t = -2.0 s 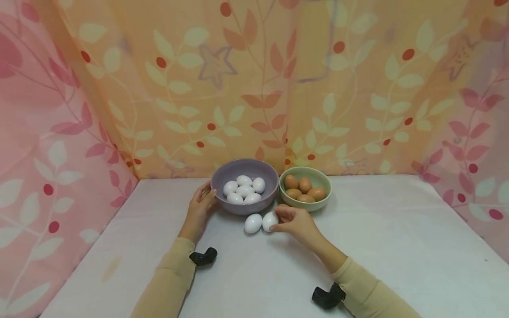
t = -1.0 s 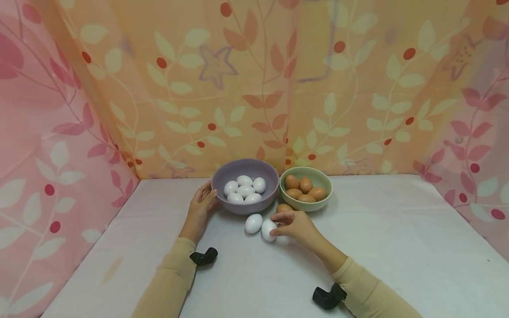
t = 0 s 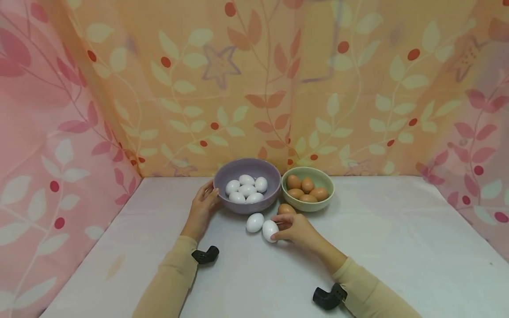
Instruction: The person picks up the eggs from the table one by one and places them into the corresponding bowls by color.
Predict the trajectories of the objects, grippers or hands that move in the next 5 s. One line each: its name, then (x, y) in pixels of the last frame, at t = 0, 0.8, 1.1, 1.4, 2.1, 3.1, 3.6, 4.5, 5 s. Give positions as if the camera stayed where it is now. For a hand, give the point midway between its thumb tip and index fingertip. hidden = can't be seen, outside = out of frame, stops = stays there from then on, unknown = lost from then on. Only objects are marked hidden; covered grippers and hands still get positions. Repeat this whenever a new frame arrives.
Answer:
white egg: (270, 231) (272, 217) (269, 202) (263, 193) (251, 186) (246, 190) stops
right hand: (269, 230) (273, 215) (269, 200) (262, 191) (250, 184) (245, 189) (244, 190) (244, 196) (247, 180)

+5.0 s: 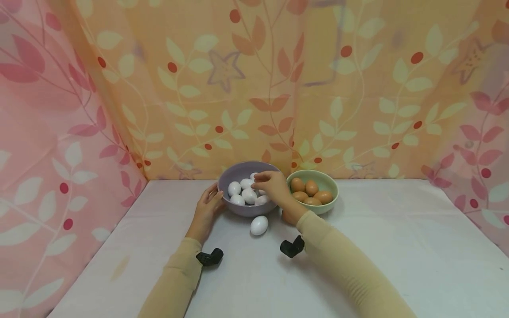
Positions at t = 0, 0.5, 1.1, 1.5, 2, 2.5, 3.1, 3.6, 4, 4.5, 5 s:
white egg: (258, 225) (258, 225) (258, 225) (258, 225) (259, 225) (259, 226) (259, 226) (259, 226) (263, 226) (265, 217) (259, 196)
right hand: (251, 183) (261, 199) (265, 213) (266, 221) (264, 224) (260, 223) (258, 224) (258, 226) (262, 226) (264, 215) (258, 192)

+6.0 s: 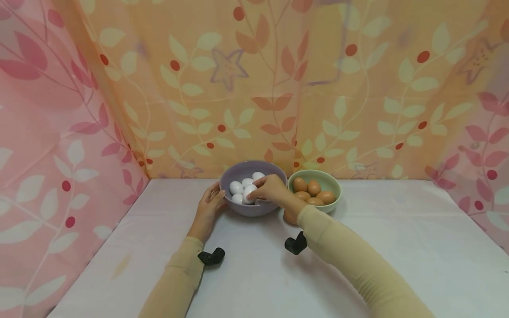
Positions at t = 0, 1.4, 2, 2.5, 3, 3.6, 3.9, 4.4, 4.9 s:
right hand: (248, 193) (249, 196) (271, 193) (289, 204) (297, 211) (299, 216) (299, 218) (297, 219) (288, 218)

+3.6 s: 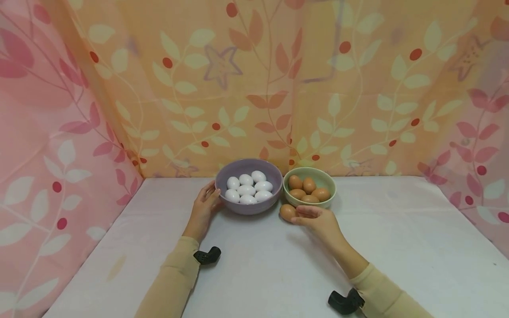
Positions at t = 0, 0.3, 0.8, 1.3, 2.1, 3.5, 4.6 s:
brown egg: (288, 213) (288, 213) (288, 213) (285, 215) (288, 208) (310, 184) (308, 186)
right hand: (294, 214) (295, 215) (293, 217) (284, 216) (288, 207) (310, 181) (308, 184)

